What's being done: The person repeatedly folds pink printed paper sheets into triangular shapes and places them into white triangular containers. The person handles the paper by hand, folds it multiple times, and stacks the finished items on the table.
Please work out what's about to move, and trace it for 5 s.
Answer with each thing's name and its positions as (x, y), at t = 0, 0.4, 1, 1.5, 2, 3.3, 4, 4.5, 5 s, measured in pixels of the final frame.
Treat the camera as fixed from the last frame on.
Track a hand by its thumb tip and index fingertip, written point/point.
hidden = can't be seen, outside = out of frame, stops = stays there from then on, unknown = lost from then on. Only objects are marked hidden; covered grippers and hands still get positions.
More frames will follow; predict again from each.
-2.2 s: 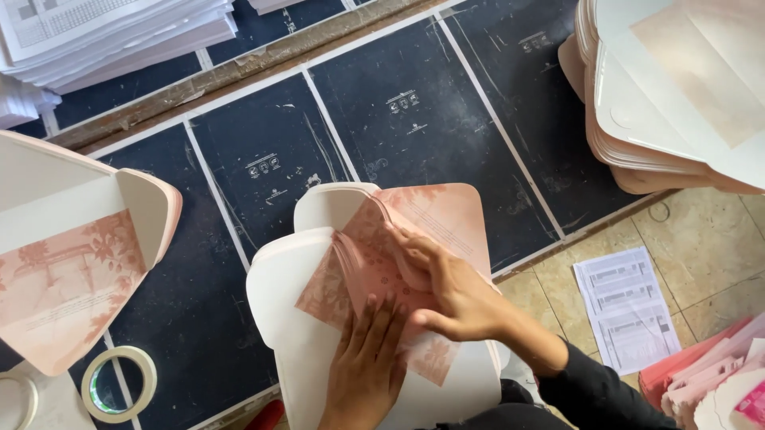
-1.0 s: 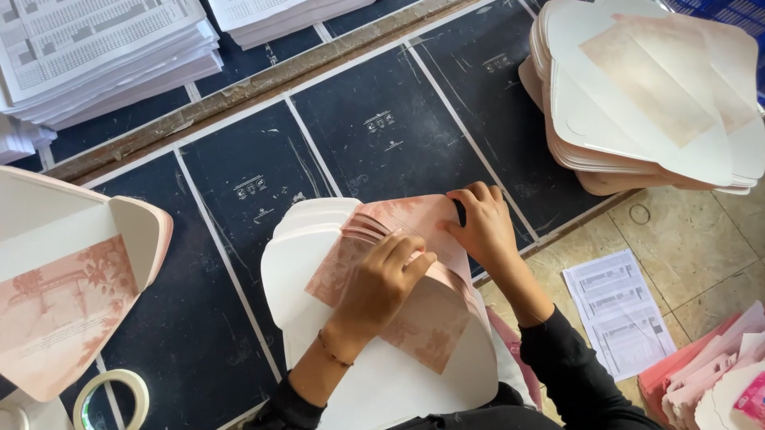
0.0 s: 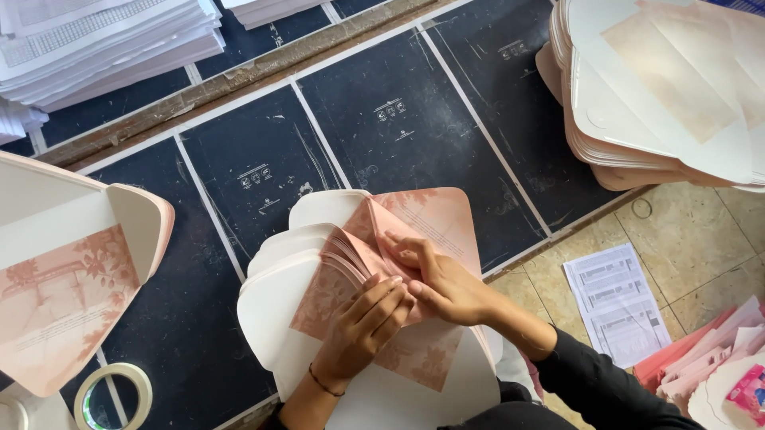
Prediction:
stack of pink and white envelope blanks: (373, 313) (384, 312) (382, 312) (372, 320) (375, 319) (399, 260) (416, 285) (406, 230) (405, 238)
left hand: (408, 311)/(410, 304) (428, 279)/(431, 272) (422, 280)/(431, 264) (405, 291)/(413, 289) (399, 299)/(411, 296) (295, 281)/(234, 272) (334, 312)/(285, 273) (323, 268)/(296, 245) (298, 262)/(299, 254)
right hand: (407, 285)/(396, 250) (441, 237)/(420, 212) (450, 226)/(465, 190) (402, 267)/(401, 241) (406, 264)/(384, 222) (517, 233)/(530, 197) (546, 267)/(553, 174) (537, 224)/(528, 154) (536, 209)/(551, 181)

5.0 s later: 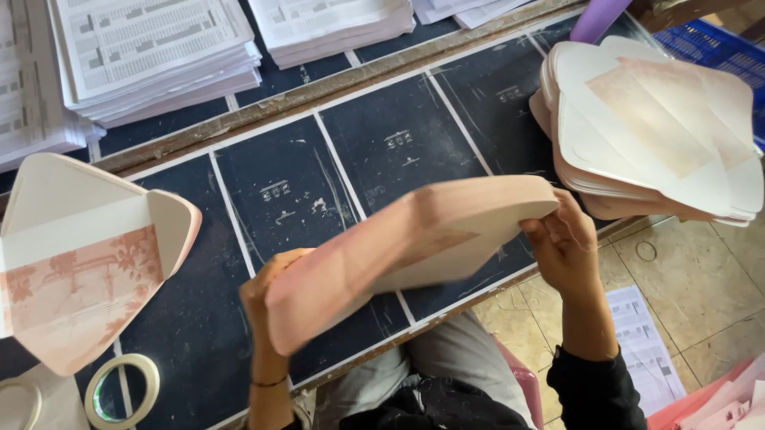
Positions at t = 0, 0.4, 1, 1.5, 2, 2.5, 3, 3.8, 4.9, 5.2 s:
stack of pink and white envelope blanks: (406, 245) (359, 305) (359, 303) (355, 300) (350, 304) (351, 311) (346, 309) (344, 314) stops
left hand: (308, 262)/(309, 256) (302, 286)/(257, 238) (400, 296)/(396, 272) (401, 294)/(397, 273) (390, 302)/(377, 255) (370, 295)/(393, 268) (397, 304)/(366, 283) (376, 294)/(398, 277) (360, 318)/(390, 272) (383, 278)/(404, 262)
right hand: (525, 224)/(538, 198) (443, 247)/(445, 249) (439, 233)/(451, 214) (439, 233)/(438, 216) (368, 288)/(378, 233) (440, 247)/(454, 219) (374, 276)/(390, 244) (439, 255)/(456, 227) (406, 265)/(395, 232) (439, 256)/(456, 226)

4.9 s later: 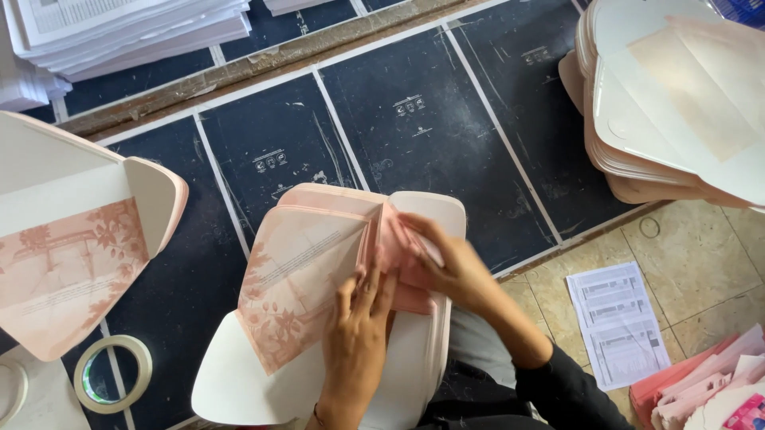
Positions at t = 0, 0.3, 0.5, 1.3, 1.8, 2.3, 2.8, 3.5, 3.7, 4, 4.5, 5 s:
stack of pink and white envelope blanks: (338, 308) (340, 306) (336, 306) (334, 306) (344, 301) (346, 326) (357, 299) (359, 287) stops
batch of pink and white envelope blanks: hidden hidden hidden hidden hidden (363, 277) (406, 76) (407, 87) stops
left hand: (362, 308)/(396, 262) (388, 268)/(413, 253) (388, 269)/(404, 253) (383, 319)/(384, 283) (393, 284)/(400, 256) (381, 307)/(381, 281) (396, 302)/(414, 272) (416, 290)/(414, 255) (415, 286)/(410, 251) (412, 289)/(407, 252) (396, 285)/(373, 252) (372, 298)/(393, 251)
right hand: (413, 254)/(402, 217) (446, 239)/(466, 208) (444, 237)/(465, 213) (360, 294)/(368, 227) (421, 287)/(426, 237) (451, 224)/(456, 232) (508, 76)/(526, 52) (445, 218)/(461, 205) (442, 215)/(450, 208) (427, 221)/(441, 185) (359, 261)/(379, 199) (418, 243)/(410, 198)

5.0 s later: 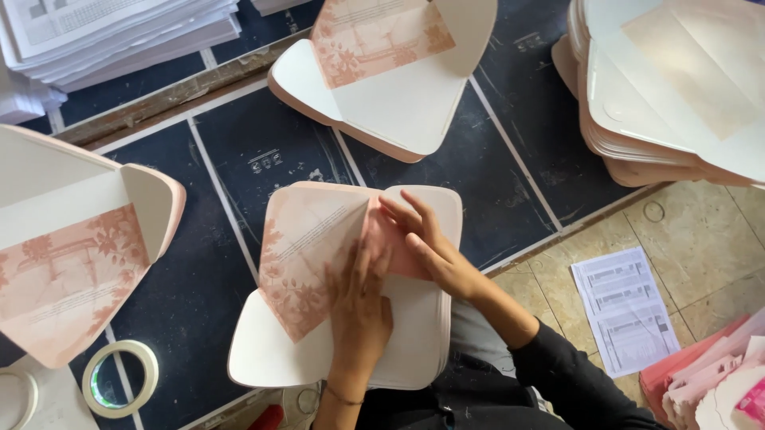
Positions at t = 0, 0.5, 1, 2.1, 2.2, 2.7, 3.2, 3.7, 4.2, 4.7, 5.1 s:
left hand: (370, 294)/(387, 246) (362, 296)/(377, 252) (377, 274)/(398, 243) (415, 288)/(428, 264) (415, 293)/(432, 270) (374, 284)/(369, 269) (376, 280)/(371, 247) (425, 284)/(419, 248) (428, 285)/(423, 251) stops
right hand: (411, 237)/(402, 192) (423, 253)/(410, 246) (448, 220)/(457, 194) (459, 219)/(450, 205) (465, 217)/(448, 206) (398, 252)/(378, 238) (380, 271)/(359, 253) (456, 286)/(447, 275) (463, 289)/(447, 277) (465, 294)/(448, 282) (466, 292)/(443, 278)

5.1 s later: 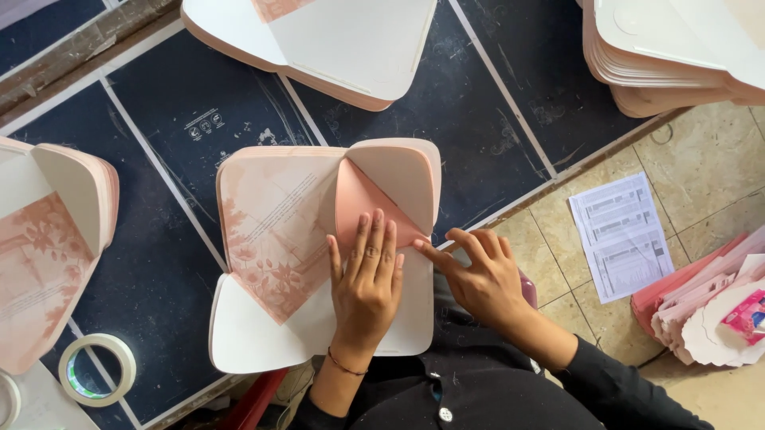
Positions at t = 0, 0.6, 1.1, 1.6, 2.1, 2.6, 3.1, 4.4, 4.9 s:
stack of pink and white envelope blanks: (326, 254) (327, 255) (329, 254) (324, 260) (321, 268) (311, 274) (307, 277) (332, 258) (334, 251)
left hand: (402, 253)/(398, 222) (410, 254)/(404, 229) (407, 248)/(408, 211) (396, 226)/(386, 178) (404, 272)/(389, 230) (385, 294)/(351, 244) (386, 290)/(351, 241) (382, 252)/(373, 216) (390, 243)/(380, 207)
right hand: (449, 257)/(422, 244) (446, 261)/(423, 245) (473, 198)/(453, 173) (423, 216)/(395, 210) (426, 178)/(435, 155) (418, 175)/(425, 155) (344, 237)/(344, 201) (439, 133)/(441, 110) (425, 170)/(444, 144)

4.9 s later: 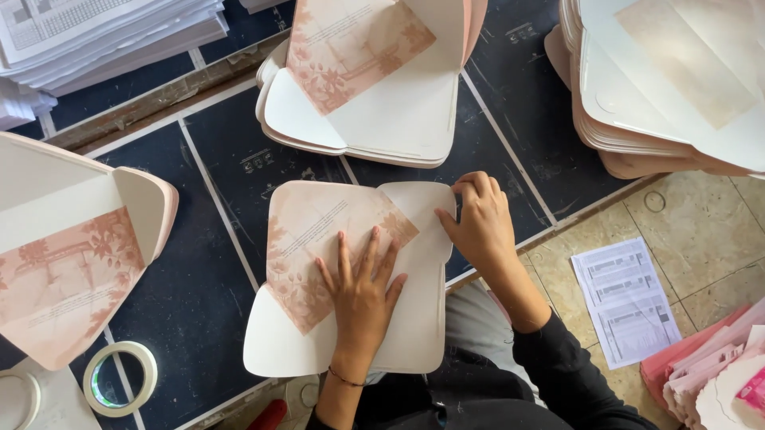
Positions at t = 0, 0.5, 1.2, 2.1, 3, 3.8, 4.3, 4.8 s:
stack of pink and white envelope blanks: (354, 278) (352, 277) (347, 288) (336, 293) (399, 94) (371, 66) (390, 75) (432, 170)
left hand: (406, 274)/(399, 240) (382, 268)/(336, 242) (380, 271)/(400, 254) (382, 302)/(380, 269) (305, 298)/(295, 273) (301, 293)/(297, 267) (300, 273)/(235, 254) (333, 245)/(279, 173)
right hand: (439, 212)/(457, 191) (365, 257)/(374, 213) (431, 217)/(451, 185) (362, 278)/(367, 215) (501, 74)/(543, 29) (439, 28)/(472, 22) (471, 57)/(517, 28) (540, 162)/(556, 95)

